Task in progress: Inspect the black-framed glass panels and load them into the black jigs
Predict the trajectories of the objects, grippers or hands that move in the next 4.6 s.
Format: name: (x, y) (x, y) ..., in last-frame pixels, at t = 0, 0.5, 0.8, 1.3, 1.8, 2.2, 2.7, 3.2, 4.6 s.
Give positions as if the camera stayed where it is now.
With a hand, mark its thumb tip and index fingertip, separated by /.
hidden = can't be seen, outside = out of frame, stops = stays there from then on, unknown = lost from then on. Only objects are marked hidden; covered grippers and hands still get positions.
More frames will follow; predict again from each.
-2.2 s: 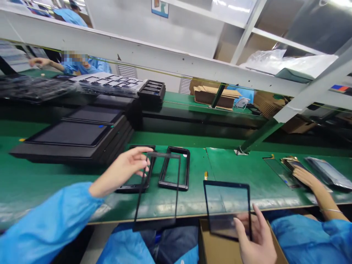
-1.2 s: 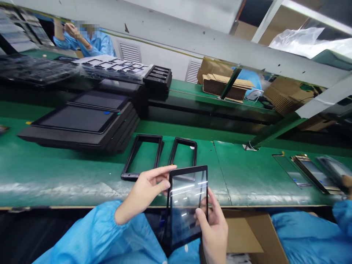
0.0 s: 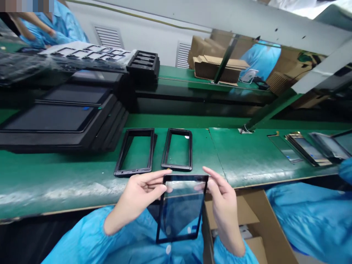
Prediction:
black-bordered glass panel: (182, 208) (181, 214) (181, 214) (179, 199) (177, 199) (180, 205) (176, 212) (172, 208) (157, 177)
thin black plastic frame: (182, 208) (181, 214) (181, 214) (179, 199) (177, 199) (180, 205) (176, 212) (172, 208) (157, 177)
left hand: (169, 185)/(171, 172) (167, 189)/(170, 175) (179, 197)/(189, 177) (166, 180)/(161, 169) (164, 177)/(156, 166) (166, 184)/(170, 171) (179, 189)/(183, 186) (171, 194)/(176, 172) (154, 172)/(141, 151)
right hand: (208, 179)/(203, 170) (203, 182)/(199, 181) (192, 188)/(188, 180) (217, 185)/(208, 197) (214, 193)/(209, 188) (213, 195)/(209, 191) (209, 194)/(207, 191) (209, 193)/(206, 190) (179, 206)/(176, 189)

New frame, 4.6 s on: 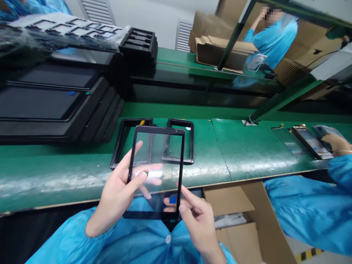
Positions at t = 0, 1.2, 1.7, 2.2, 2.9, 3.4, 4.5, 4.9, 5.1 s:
black-bordered glass panel: (156, 172) (158, 189) (164, 218) (154, 202) (142, 198) (143, 191) (152, 190) (154, 200) (154, 201)
thin black plastic frame: (156, 172) (158, 189) (164, 218) (154, 202) (142, 198) (143, 191) (152, 190) (154, 200) (154, 201)
left hand: (152, 168)/(137, 144) (137, 187)/(139, 164) unknown
right hand: (181, 203)/(177, 184) (203, 191)/(199, 182) (223, 192)/(216, 193) (187, 192)/(176, 182) (168, 191)/(168, 171) (164, 214)/(162, 185) (165, 217)/(167, 185) (174, 200)/(174, 177) (180, 192)/(176, 177)

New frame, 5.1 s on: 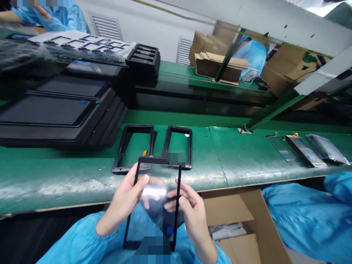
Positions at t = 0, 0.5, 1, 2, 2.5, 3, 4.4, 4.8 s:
black-bordered glass panel: (153, 203) (164, 202) (165, 213) (164, 217) (168, 214) (160, 211) (170, 208) (170, 211)
thin black plastic frame: (153, 203) (164, 202) (165, 213) (164, 217) (168, 214) (160, 211) (170, 208) (170, 211)
left hand: (153, 173)/(149, 164) (141, 183)/(135, 170) (147, 189)/(143, 186) (162, 195)/(166, 194) (160, 203)/(167, 198) (180, 194)/(187, 193) (166, 182)/(173, 180) (163, 183)/(170, 182)
right hand: (179, 194)/(175, 181) (202, 193)/(200, 188) (205, 194)/(204, 189) (204, 194)/(203, 192) unknown

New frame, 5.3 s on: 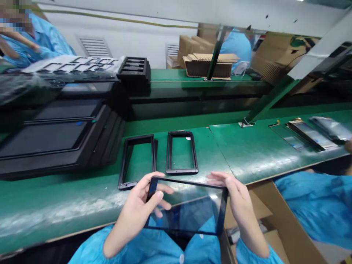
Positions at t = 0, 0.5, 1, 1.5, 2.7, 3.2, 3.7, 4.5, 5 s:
black-bordered glass panel: (186, 206) (185, 209) (179, 215) (180, 195) (152, 198) outside (25, 139) (22, 142) (22, 142)
thin black plastic frame: (186, 206) (185, 209) (179, 215) (180, 195) (152, 198) outside (25, 140) (22, 143) (22, 143)
black-bordered glass panel: (287, 138) (287, 138) (287, 138) (287, 138) (287, 138) (287, 138) (287, 138) (231, 176) (238, 180)
left hand: (164, 187)/(161, 176) (175, 191)/(182, 180) (181, 190)/(187, 184) (149, 190)/(147, 178) (121, 189)/(121, 170) outside (32, 155)/(50, 144) (131, 144)/(127, 139) (149, 159)/(155, 164)
right hand: (224, 175)/(211, 174) (212, 189)/(210, 185) (199, 187)/(189, 177) (203, 186)/(204, 174) (194, 178)/(191, 169) unknown

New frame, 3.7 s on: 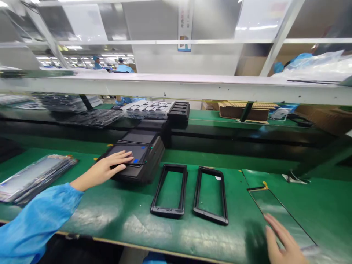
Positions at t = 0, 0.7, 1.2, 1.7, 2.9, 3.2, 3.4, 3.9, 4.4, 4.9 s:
black-bordered glass panel: (279, 219) (288, 254) outside outside (243, 263) outside (236, 263) (225, 243) (220, 234) (222, 230)
thin black plastic frame: (169, 188) (169, 186) (170, 187) (180, 178) (211, 250) (214, 245) (216, 250) (221, 261) (221, 258) (219, 253)
left hand: (122, 163)/(129, 158) (168, 169)/(167, 164) (182, 188)/(187, 195) (174, 165)/(178, 160) (195, 221)/(196, 205) (194, 219)/(197, 205) (196, 223)/(197, 207) (199, 223)/(198, 203) (199, 220)/(198, 200) (201, 219)/(199, 201)

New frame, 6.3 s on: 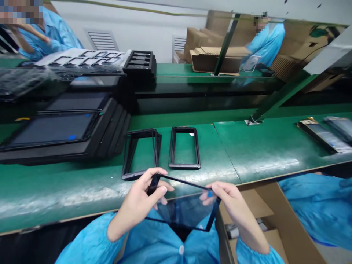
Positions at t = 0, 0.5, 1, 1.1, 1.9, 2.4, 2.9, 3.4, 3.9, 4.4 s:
black-bordered glass panel: (180, 202) (180, 199) (180, 198) (182, 200) (185, 212) (186, 213) (189, 196) (188, 201) (163, 157) (68, 103)
thin black plastic frame: (180, 202) (180, 199) (180, 198) (182, 200) (185, 212) (186, 213) (189, 196) (188, 201) (163, 157) (69, 104)
left hand: (168, 185)/(166, 174) (165, 183)/(157, 174) (160, 181)/(157, 169) (166, 181)/(168, 167) (180, 183)/(187, 177) (177, 185)/(184, 178) (168, 178)/(165, 169) (185, 184)/(193, 179) (139, 169)/(140, 147) (79, 106)/(81, 101)
right hand: (210, 181)/(202, 190) (216, 179)/(211, 186) (216, 185)/(210, 180) (213, 187)/(209, 182) (215, 178)/(202, 180) (214, 180)/(204, 189) (229, 177)/(219, 169) (216, 187)/(214, 180) (201, 158)/(202, 148) (213, 160)/(215, 153)

